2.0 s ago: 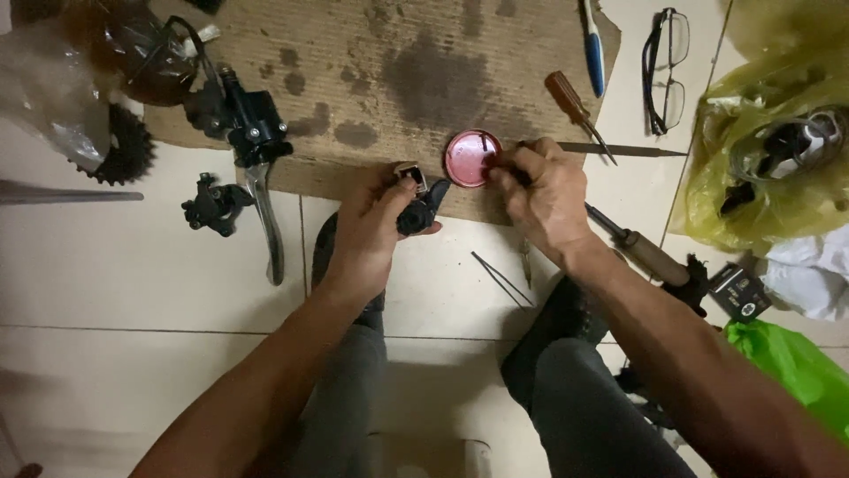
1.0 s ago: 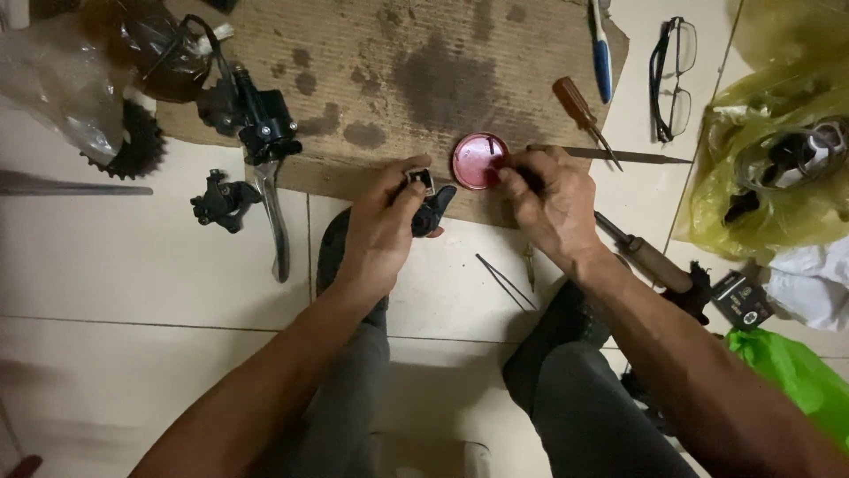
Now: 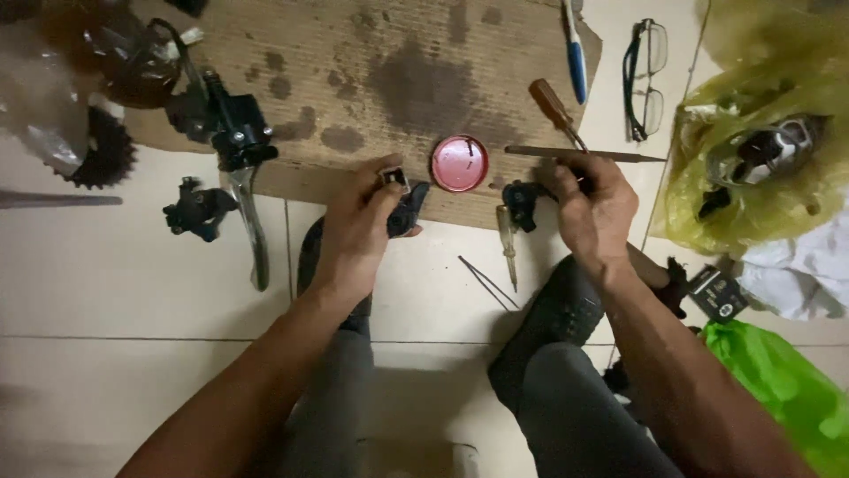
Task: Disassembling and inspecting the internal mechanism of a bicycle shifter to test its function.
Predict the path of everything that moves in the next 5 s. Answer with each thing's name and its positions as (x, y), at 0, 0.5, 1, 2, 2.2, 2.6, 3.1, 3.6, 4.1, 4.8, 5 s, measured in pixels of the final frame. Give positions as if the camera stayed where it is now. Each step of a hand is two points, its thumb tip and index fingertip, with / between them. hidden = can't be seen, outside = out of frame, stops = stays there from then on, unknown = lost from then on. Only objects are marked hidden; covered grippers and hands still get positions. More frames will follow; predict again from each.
black shifter mechanism body with metal bracket: (403, 210) (405, 210) (409, 211) (426, 211) (430, 214) (435, 217) (433, 212) (441, 206) (443, 207) (443, 209) (446, 220)
black shifter cover with clamp ring: (521, 203) (521, 203) (520, 203) (528, 205) (515, 214) (496, 226) (461, 239) (452, 236) (454, 238) (462, 240) (471, 246)
left hand: (395, 185)/(398, 157) (400, 181)/(396, 158) (403, 180)/(396, 158) (415, 185)/(420, 172) (420, 185)/(426, 169) (423, 186)/(434, 179) (431, 183)/(435, 170) (434, 186)/(441, 177) (432, 187)/(441, 178) (431, 189)/(443, 179) (445, 195)/(449, 188)
right hand: (560, 167)/(561, 158) (535, 231)/(551, 206) (527, 237)/(533, 219) (543, 237)/(547, 224) (531, 243)/(533, 229) (516, 251)/(516, 240) (487, 269)/(487, 255) (477, 264)/(475, 248) (482, 264)/(481, 246) (494, 260)/(493, 239) (501, 250)/(496, 235)

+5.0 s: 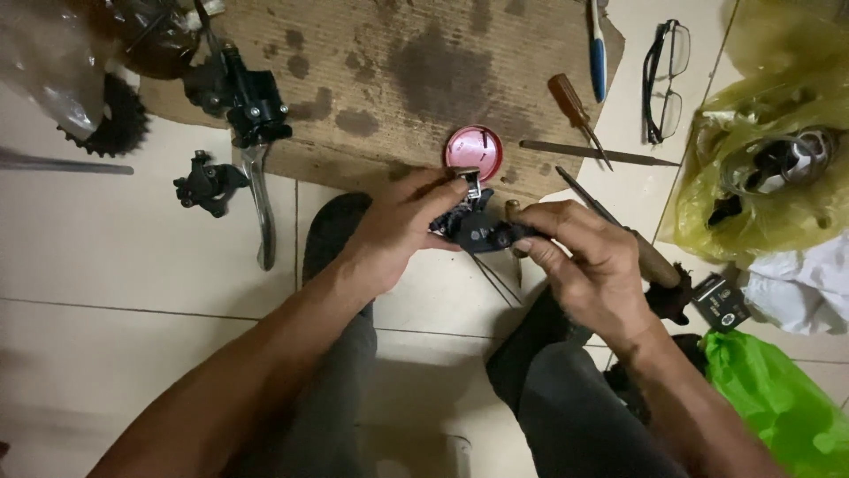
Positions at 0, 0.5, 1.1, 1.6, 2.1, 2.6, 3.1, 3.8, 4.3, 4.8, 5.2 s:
black shifter mechanism body with metal bracket: (462, 207) (466, 222) (461, 234) (458, 236) (461, 235) (465, 239) (476, 227) (475, 218) (473, 207) (474, 191) (480, 192)
black shifter cover with clamp ring: (487, 234) (498, 244) (483, 243) (482, 242) (486, 240) (486, 242) (494, 242) (489, 234) (491, 219) (488, 209) (499, 205)
left hand: (463, 181)/(466, 176) (468, 178)/(475, 176) (483, 186)/(491, 182) (478, 187)/(490, 188) (476, 207)/(489, 198) (473, 227)/(484, 204) (474, 226)/(487, 201) (486, 236)/(485, 200) (495, 225)/(472, 183) (498, 217)/(482, 174) (477, 187)/(481, 166)
right hand: (516, 239)/(513, 224) (530, 228)/(526, 215) (500, 216)/(497, 204) (498, 217)/(499, 206) (503, 213)/(507, 200) (505, 216)/(510, 204) (507, 212)/(513, 200) (505, 212)/(508, 199) (478, 250)/(524, 193) (473, 248)/(514, 207) (484, 242)/(526, 200)

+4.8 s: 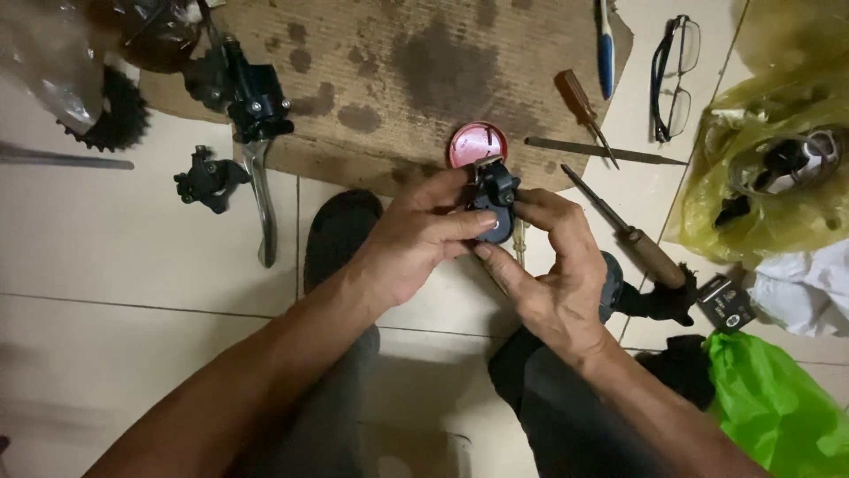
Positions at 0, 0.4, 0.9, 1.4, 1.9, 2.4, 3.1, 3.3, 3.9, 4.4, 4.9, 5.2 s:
black shifter mechanism body with metal bracket: (480, 189) (487, 190) (507, 191) (512, 185) (511, 181) (512, 186) (506, 186) (506, 187) (509, 184) (511, 166) (527, 160) (535, 154)
black shifter cover with clamp ring: (495, 207) (506, 203) (533, 194) (538, 185) (539, 176) (540, 180) (533, 178) (533, 177) (535, 176) (541, 158) (558, 151) (570, 146)
left hand: (505, 216)/(488, 172) (484, 185)/(488, 163) (516, 172)/(517, 145) (505, 173)/(522, 138) (505, 170)/(513, 130) (507, 170)/(516, 138) (496, 166)/(514, 133) (499, 166)/(507, 134) (503, 167)/(515, 142) (510, 150)/(528, 134) (524, 146)/(548, 120) (533, 137)/(559, 113)
right hand: (479, 247)/(521, 206) (491, 242)/(534, 199) (522, 235)/(569, 187) (530, 233)/(573, 180) (533, 226)/(570, 177) (533, 229)/(570, 175) (534, 228)/(565, 172) (542, 224)/(564, 168) (536, 227)/(567, 174) (569, 210)/(575, 157) (609, 170)/(600, 157) (629, 144)/(613, 99)

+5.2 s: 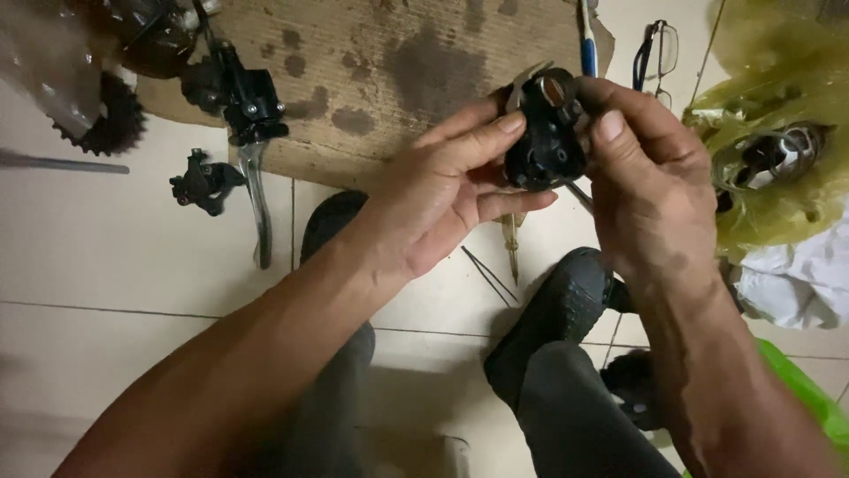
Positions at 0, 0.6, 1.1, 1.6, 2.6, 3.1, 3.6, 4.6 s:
black shifter mechanism body with metal bracket: (519, 143) (536, 159) (536, 157) (539, 155) (530, 162) (532, 165) (537, 164) (530, 169)
black shifter cover with clamp ring: (550, 134) (567, 142) (568, 140) (575, 141) (554, 142) (557, 144) (568, 143) (551, 154)
left hand: (515, 126)/(539, 105) (525, 134)/(552, 105) (520, 136)/(544, 111) (521, 135)/(545, 109) (517, 134)/(546, 108) (517, 139)/(535, 115) (517, 141)/(535, 109) (517, 149)/(529, 115)
right hand: (604, 128)/(588, 89) (592, 116)/(587, 107) (591, 115)/(578, 119) (590, 112)/(577, 114) (580, 133)/(573, 110) (584, 137)/(579, 113) (595, 145)/(595, 116) (573, 140)/(575, 123)

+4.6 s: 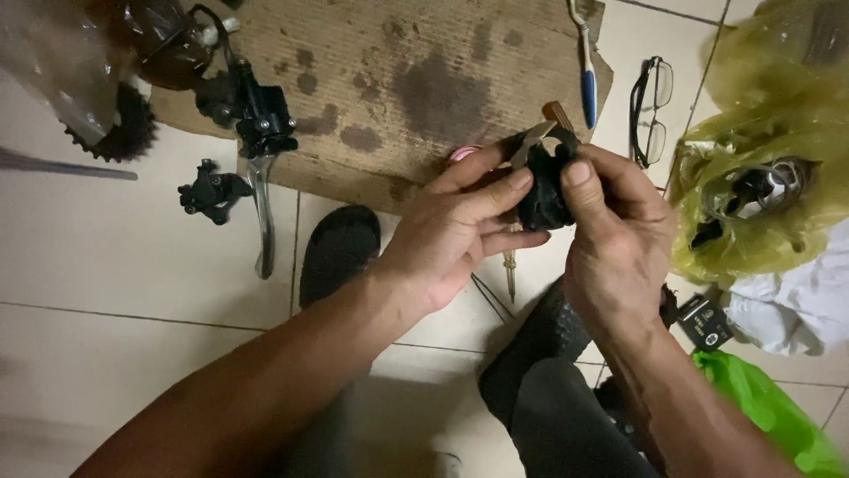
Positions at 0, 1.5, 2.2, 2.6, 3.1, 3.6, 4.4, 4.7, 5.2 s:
black shifter mechanism body with metal bracket: (533, 195) (513, 196) (517, 193) (511, 195) (513, 193) (521, 194) (530, 194) stops
black shifter cover with clamp ring: (553, 182) (537, 193) (540, 189) (534, 193) (538, 191) (555, 184) (613, 183) (616, 182) (627, 180)
right hand: (575, 171)/(576, 153) (536, 231)/(570, 149) (525, 236)/(562, 169) (517, 235)/(558, 169) (516, 235)/(561, 166) (576, 227)/(566, 177) (659, 200)/(603, 170) (659, 202)/(600, 174) (670, 203)/(607, 183)

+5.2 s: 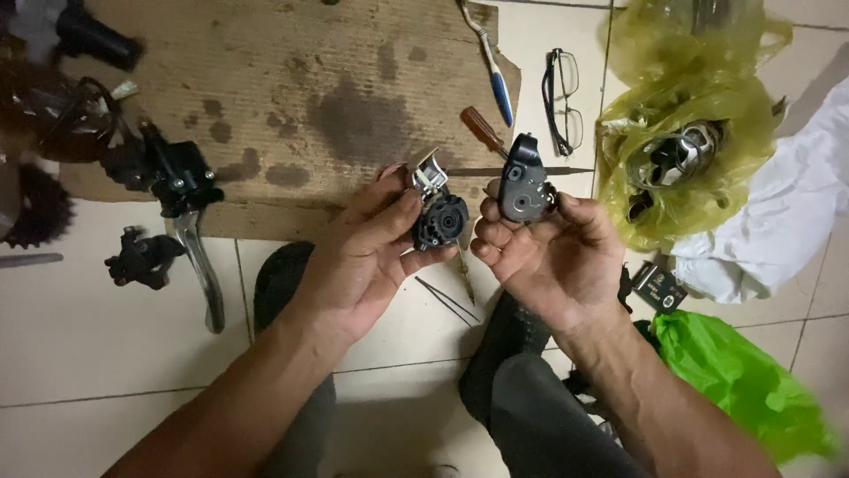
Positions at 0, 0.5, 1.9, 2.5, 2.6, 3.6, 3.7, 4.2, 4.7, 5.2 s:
black shifter cover with clamp ring: (523, 186) (520, 189) (512, 194) (493, 202) (490, 204) (454, 216) (453, 217) (453, 211) (454, 212) (458, 217)
left hand: (414, 203)/(424, 174) (416, 204)/(429, 183) (420, 205)/(434, 180) (420, 207)/(429, 194) (419, 207)/(430, 189) (424, 210)/(436, 178) (424, 210)/(435, 179) (424, 206)/(431, 174) (427, 208)/(433, 178) (429, 211)/(436, 184)
right hand: (565, 200)/(506, 192) (559, 205)/(509, 194) (549, 214)/(500, 199) (521, 228)/(488, 221) (516, 234)/(486, 221) (454, 257)/(477, 196) (448, 256)/(476, 197) (447, 255)/(476, 195) (453, 258)/(474, 197) (453, 260)/(474, 204)

